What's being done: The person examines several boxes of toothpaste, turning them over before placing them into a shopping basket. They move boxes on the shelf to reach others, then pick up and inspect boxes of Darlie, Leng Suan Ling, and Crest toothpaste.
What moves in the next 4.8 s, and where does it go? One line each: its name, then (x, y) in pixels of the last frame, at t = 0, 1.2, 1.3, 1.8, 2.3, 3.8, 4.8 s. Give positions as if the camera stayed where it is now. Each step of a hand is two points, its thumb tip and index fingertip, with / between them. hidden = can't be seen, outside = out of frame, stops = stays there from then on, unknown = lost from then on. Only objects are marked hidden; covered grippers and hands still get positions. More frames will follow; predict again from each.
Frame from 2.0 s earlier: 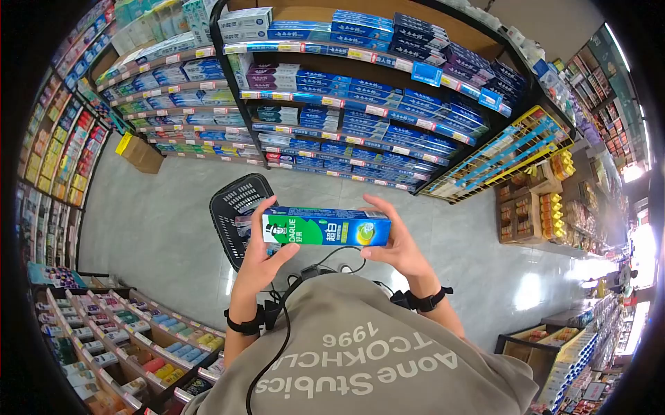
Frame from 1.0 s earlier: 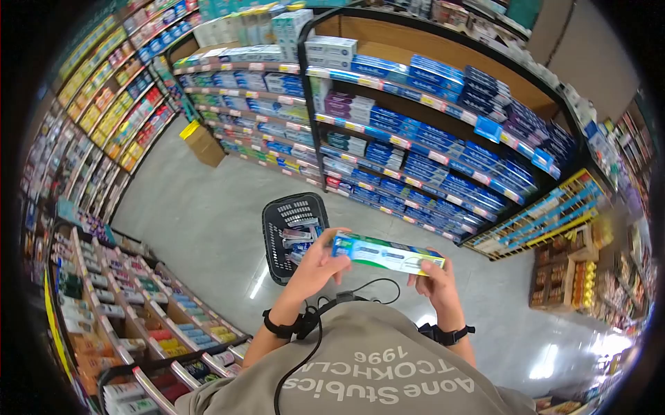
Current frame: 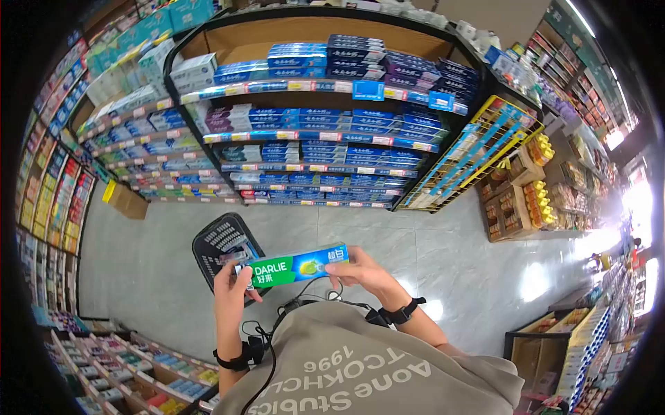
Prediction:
green and blue Darlie toothpaste box: (292, 268) (206, 330) (186, 340) (146, 363) (128, 354) (96, 316) (116, 287)
left hand: (247, 268)/(251, 266) (189, 355)/(193, 350) (175, 365)/(180, 360) (145, 388)/(145, 384) (112, 357)/(113, 354) (90, 322)/(87, 309) (103, 291)/(101, 277)
right hand: (328, 266)/(326, 269) (217, 317)/(218, 313) (195, 329)/(197, 324) (140, 358)/(146, 352) (145, 356)/(142, 348) (105, 326)/(106, 313) (128, 300)/(131, 291)

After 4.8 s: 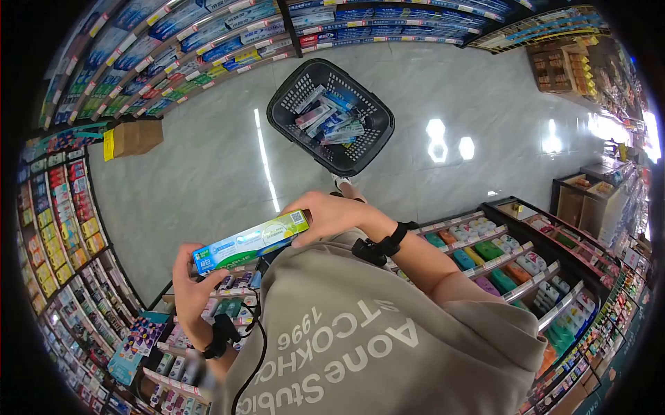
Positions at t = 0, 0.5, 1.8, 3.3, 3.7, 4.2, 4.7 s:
green and blue Darlie toothpaste box: (251, 243) (259, 216) (159, 252) (81, 125) (86, 127) (110, 134) (112, 138)
left hand: (225, 271)/(205, 251) (227, 246)/(210, 224) (152, 279)/(141, 267) (51, 142)/(58, 128) (75, 91)/(72, 75) (84, 82)/(80, 63) (83, 78)/(80, 61)
right hand: (297, 247)/(283, 227) (309, 220)/(293, 200) (179, 248)/(172, 230) (84, 124)/(87, 112) (88, 140)/(95, 128) (112, 152)/(120, 145) (114, 154)/(123, 148)

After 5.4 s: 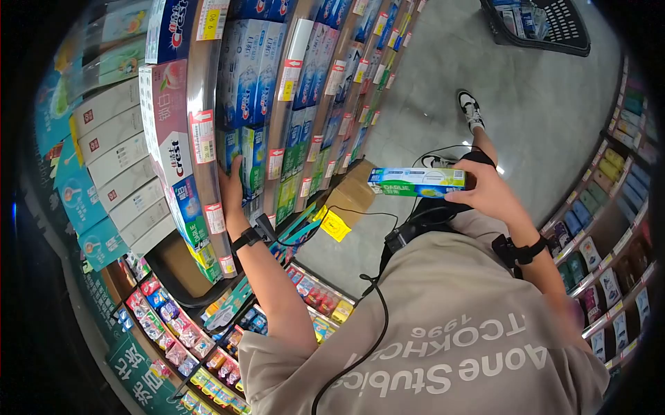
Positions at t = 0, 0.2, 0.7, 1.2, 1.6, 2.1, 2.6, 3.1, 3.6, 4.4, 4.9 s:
green and blue Darlie toothpaste box: (418, 183) (413, 187) (404, 179) (274, 216) (243, 208) (258, 200) (290, 204) (282, 205) (235, 194) (232, 194) (237, 183)
left hand: (241, 156)/(212, 150) (241, 156)/(211, 149) (244, 159)/(218, 157) (280, 233)/(251, 220) (258, 231)/(247, 222) (256, 226)/(253, 220) (280, 230)/(280, 223) (277, 230)/(275, 226) (251, 220)/(248, 218) (257, 208)/(247, 212) (260, 192)/(243, 190)
right hand: (450, 199)/(453, 175) (449, 201)/(451, 180) (441, 194)/(444, 168) (323, 193)/(303, 168) (272, 177)/(248, 164) (270, 164)/(273, 147) (293, 156)/(303, 155) (286, 158)/(296, 157) (242, 164)/(236, 130) (256, 167)/(238, 145) (266, 153)/(252, 134)

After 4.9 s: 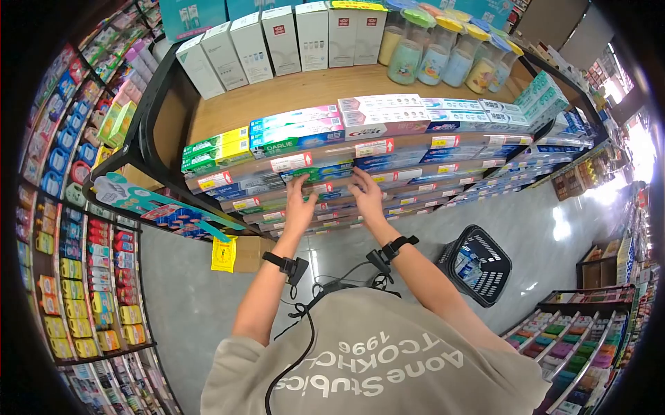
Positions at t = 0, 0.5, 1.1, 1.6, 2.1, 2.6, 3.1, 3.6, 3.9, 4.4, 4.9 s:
blue, silver and black Darlie toothpaste box: hidden hidden hidden hidden (507, 258) (484, 260) (493, 263) (529, 276) (546, 249) (495, 348) (409, 383)
left hand: (316, 193)/(308, 177) (304, 256)/(306, 256) (379, 249)/(373, 248) (427, 248)/(423, 249) (490, 237)/(486, 238) (465, 278)/(462, 280) (475, 259)/(472, 262) (554, 221)/(550, 219) (545, 244)/(540, 223) (464, 351)/(451, 338) (382, 408)/(369, 396)
right hand: (350, 187)/(354, 170) (431, 297)/(431, 297) (435, 333)/(430, 334) (467, 318)/(463, 317) (490, 296)/(486, 299) (470, 269)/(470, 273) (477, 270)/(474, 275) (518, 287)/(517, 291) (541, 264)/(533, 257) (530, 327)/(503, 319) (422, 376)/(408, 359)

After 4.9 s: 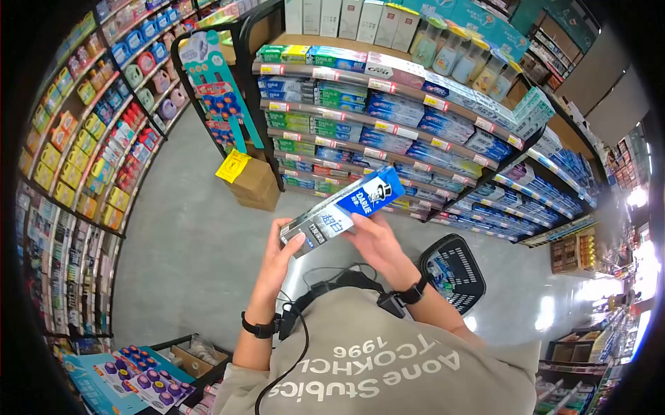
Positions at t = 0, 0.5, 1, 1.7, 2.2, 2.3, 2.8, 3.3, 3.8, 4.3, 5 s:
blue, silver and black Darlie toothpaste box: (342, 212) (246, 208) (243, 153) (235, 132) (225, 127) (225, 127) (224, 128) (221, 122) (222, 115) (221, 107) (218, 107)
left hand: (303, 234)/(298, 223) (235, 247)/(232, 239) (222, 203)/(233, 185) (217, 149)/(227, 119) (209, 145)/(210, 124) (210, 147)/(210, 126) (211, 150)/(214, 120) (195, 125)/(207, 102) (177, 107)/(202, 90) (175, 98)/(206, 84) (171, 98)/(198, 80)
right hand: (357, 215)/(350, 202) (242, 240)/(238, 232) (278, 134)/(253, 143) (242, 162)/(242, 143) (261, 134)/(264, 121) (259, 131)/(267, 119) (248, 135)/(267, 123) (247, 128)/(270, 111) (255, 121)/(284, 101) (245, 116)/(290, 91) (251, 124)/(270, 98)

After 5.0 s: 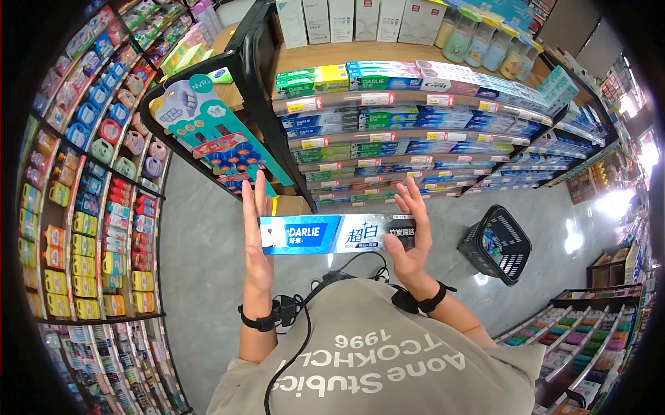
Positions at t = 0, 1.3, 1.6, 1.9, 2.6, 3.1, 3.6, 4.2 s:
blue, silver and black Darlie toothpaste box: (338, 233) (344, 258) (345, 259) (347, 255) (355, 253) (350, 249) (337, 259) (341, 256)
left hand: (246, 251)/(244, 178) (264, 279)/(291, 243) (248, 295)/(289, 236) (283, 284)/(282, 233) (324, 292)/(300, 221) (323, 279)/(297, 241) (300, 288)/(280, 245) (313, 290)/(253, 198)
right hand: (386, 235)/(404, 195) (405, 242)/(404, 231) (409, 239)/(407, 232) (391, 254)/(406, 230) (407, 233)/(411, 223) (400, 231)/(403, 208) (394, 294)/(407, 176) (391, 289)/(401, 184)

